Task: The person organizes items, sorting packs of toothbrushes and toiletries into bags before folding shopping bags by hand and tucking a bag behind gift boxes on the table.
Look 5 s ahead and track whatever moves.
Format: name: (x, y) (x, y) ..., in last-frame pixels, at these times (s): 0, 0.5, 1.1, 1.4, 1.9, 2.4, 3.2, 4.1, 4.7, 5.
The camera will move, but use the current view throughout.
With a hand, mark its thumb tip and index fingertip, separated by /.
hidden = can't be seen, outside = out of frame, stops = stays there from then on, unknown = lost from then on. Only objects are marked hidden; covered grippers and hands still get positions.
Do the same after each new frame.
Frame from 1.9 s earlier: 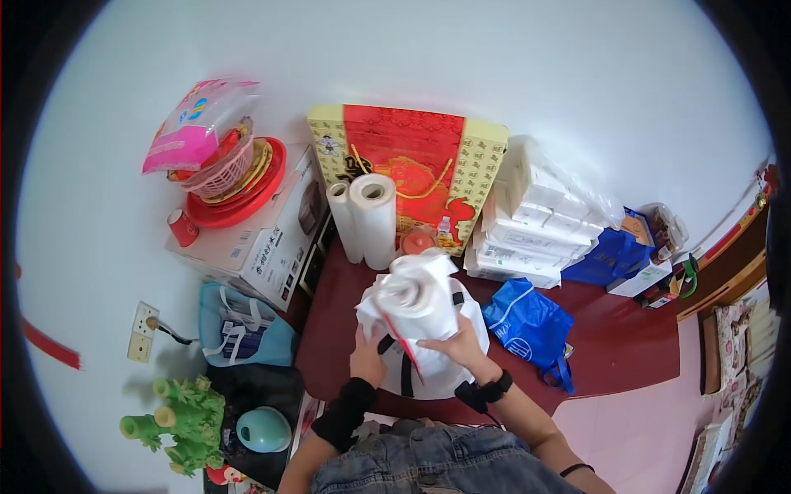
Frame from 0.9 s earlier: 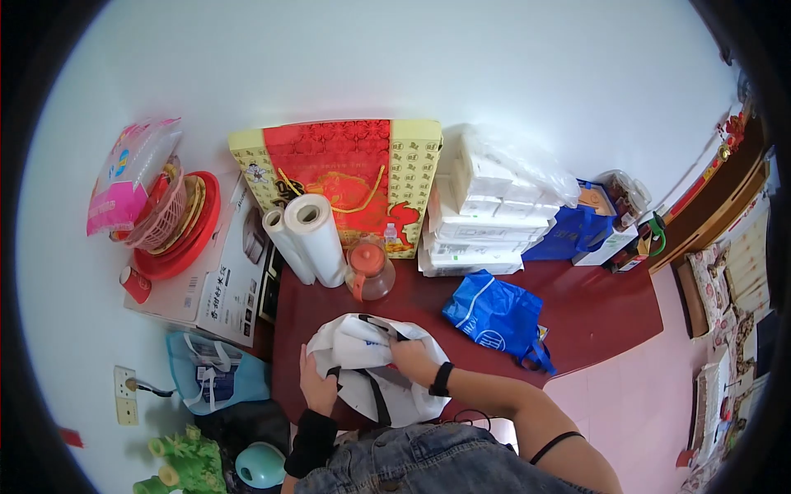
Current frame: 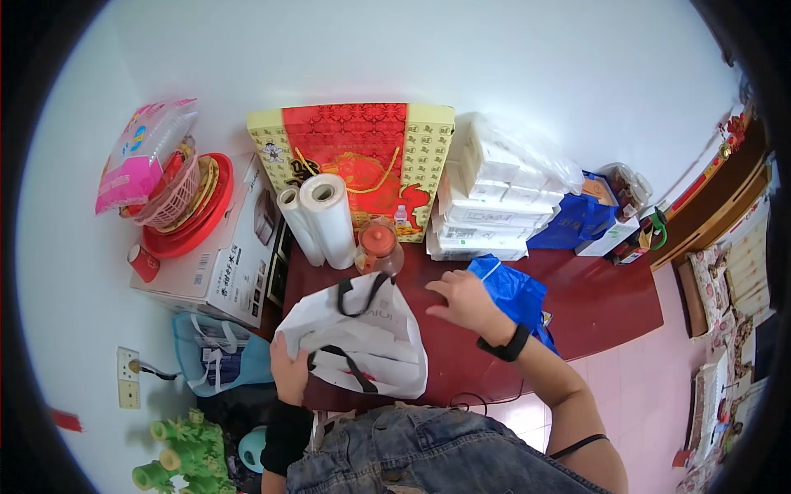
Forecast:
white HUIMEI tote bag: (358, 340) (354, 353) (347, 371) (341, 364) (348, 364) (369, 137) (341, 58) (351, 59) (342, 59) (344, 76)
white plastic-wrapped roll: (364, 349) (358, 367) hidden hidden hidden hidden hidden hidden hidden hidden
left hand: (303, 352)/(282, 333) (319, 403)/(303, 371) (315, 363)/(309, 359) (318, 357)/(311, 354) (305, 362)/(291, 341) (239, 402)/(224, 396) (250, 399)/(238, 397) (267, 398)/(257, 395) (270, 402)/(260, 397) (276, 407)/(266, 401)
right hand: (430, 311)/(429, 289) (397, 346)/(396, 310) (381, 379)/(366, 358) (389, 379)/(365, 353) (390, 355)/(373, 339) (476, 51)/(442, 17) (406, 12)/(416, 5) (426, 67)/(445, 68) (431, 19)/(453, 12) (428, 54)/(436, 44)

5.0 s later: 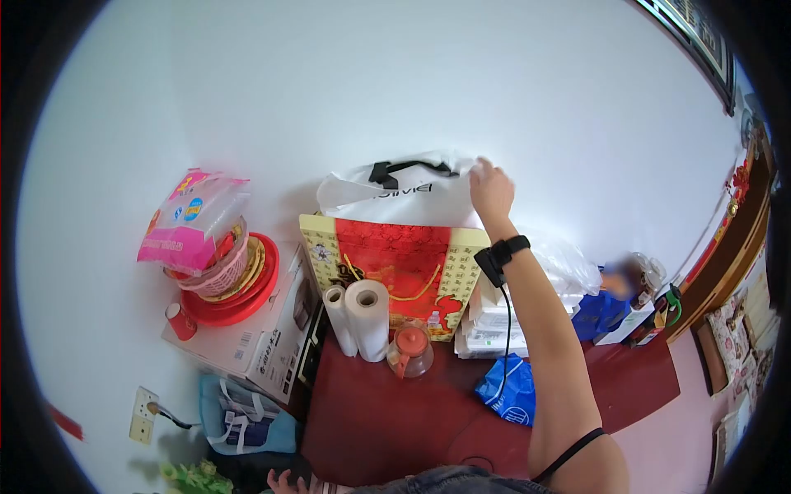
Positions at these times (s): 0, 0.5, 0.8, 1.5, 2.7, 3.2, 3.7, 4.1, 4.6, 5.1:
white HUIMEI tote bag: (395, 194) (405, 192) (395, 176) (404, 182) stops
left hand: (301, 477)/(291, 470) (305, 472)/(294, 466) (297, 477)/(286, 470) (213, 347)/(209, 326) (226, 391)/(234, 377) (230, 463)/(236, 459) (122, 440)/(128, 444) (192, 274)/(212, 254) (307, 185)/(291, 166) (326, 156)/(329, 160)
right hand: (470, 178)/(478, 166) (446, 231)/(437, 202) (422, 185)/(424, 138) (505, 253)/(498, 236) (518, 397)/(516, 389) outside outside (602, 399)/(589, 392) (498, 225)/(512, 187) (472, 163)/(481, 176)

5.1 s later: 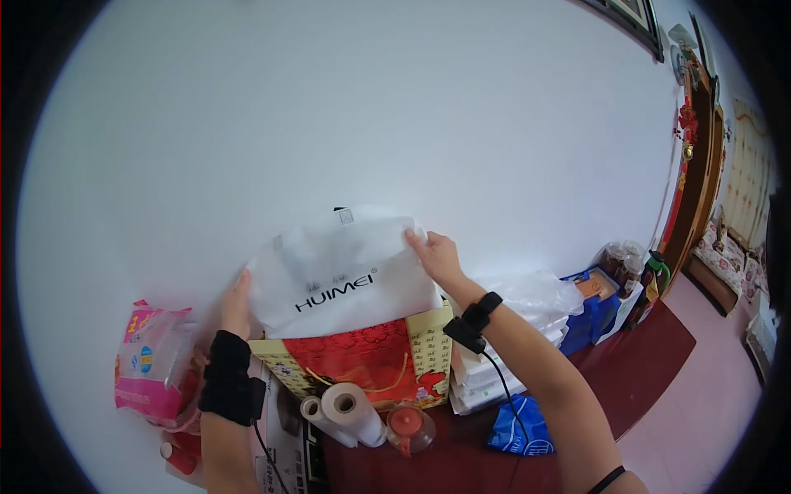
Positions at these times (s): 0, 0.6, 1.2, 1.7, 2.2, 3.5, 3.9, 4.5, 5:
white HUIMEI tote bag: (340, 278) (347, 287) (362, 301) (365, 305) (369, 309) (391, 322) (391, 322) (346, 293) (350, 295)
left hand: (250, 276)/(257, 277) (284, 281)/(278, 270) (350, 295)/(332, 286) (348, 286)/(334, 301) (346, 286)/(332, 303) (284, 368)/(273, 348) (305, 391)/(284, 358) (248, 333)/(229, 325) (275, 314)/(269, 317)
right hand: (405, 239)/(421, 246) (403, 261)/(402, 256) (391, 278)/(393, 273) (386, 278)/(398, 275) (388, 282)/(388, 288) (515, 374)/(516, 364) (541, 422)/(539, 411) (407, 284)/(435, 248) (415, 288)/(428, 294)

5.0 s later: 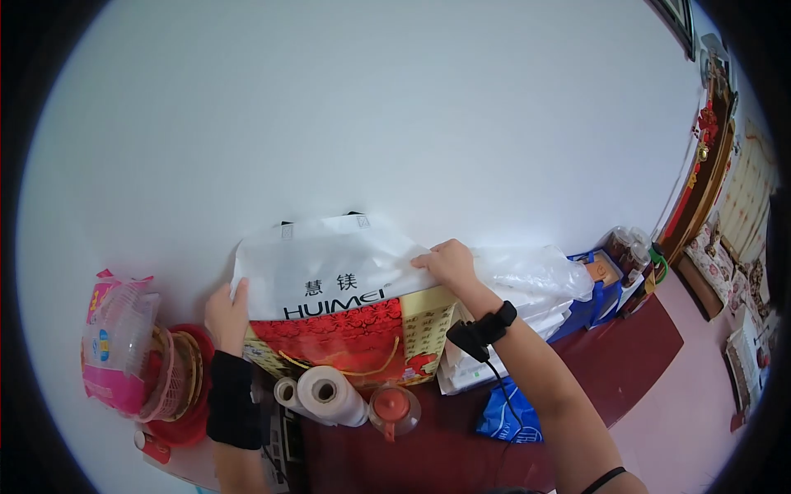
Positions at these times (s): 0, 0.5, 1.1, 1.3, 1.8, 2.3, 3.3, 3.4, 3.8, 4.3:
white HUIMEI tote bag: (331, 269) (334, 269) (336, 282) (335, 286) (339, 291) (350, 284) (351, 278) (353, 279) (355, 272) (355, 272)
red and yellow gift box: (346, 338) (346, 338) (346, 338) (346, 338) (346, 338) (346, 338) (353, 327) (353, 329) (355, 323) (355, 323)
left hand: (241, 286)/(236, 290) (326, 288)/(316, 254) (305, 290)/(292, 280) (303, 297)/(289, 279) (309, 292)/(297, 291) (310, 283)/(287, 287) (322, 290)/(299, 284) (322, 291)/(300, 286) (321, 285)/(298, 281) (321, 281)/(298, 284)
right hand: (413, 260)/(428, 267) (393, 264)/(370, 249) (382, 284)/(374, 268) (377, 287)/(365, 267) (370, 284)/(377, 285) (385, 299)/(398, 262) (393, 307)/(396, 257) (396, 305)/(403, 265) (392, 275)/(405, 260) (394, 268)/(407, 261)

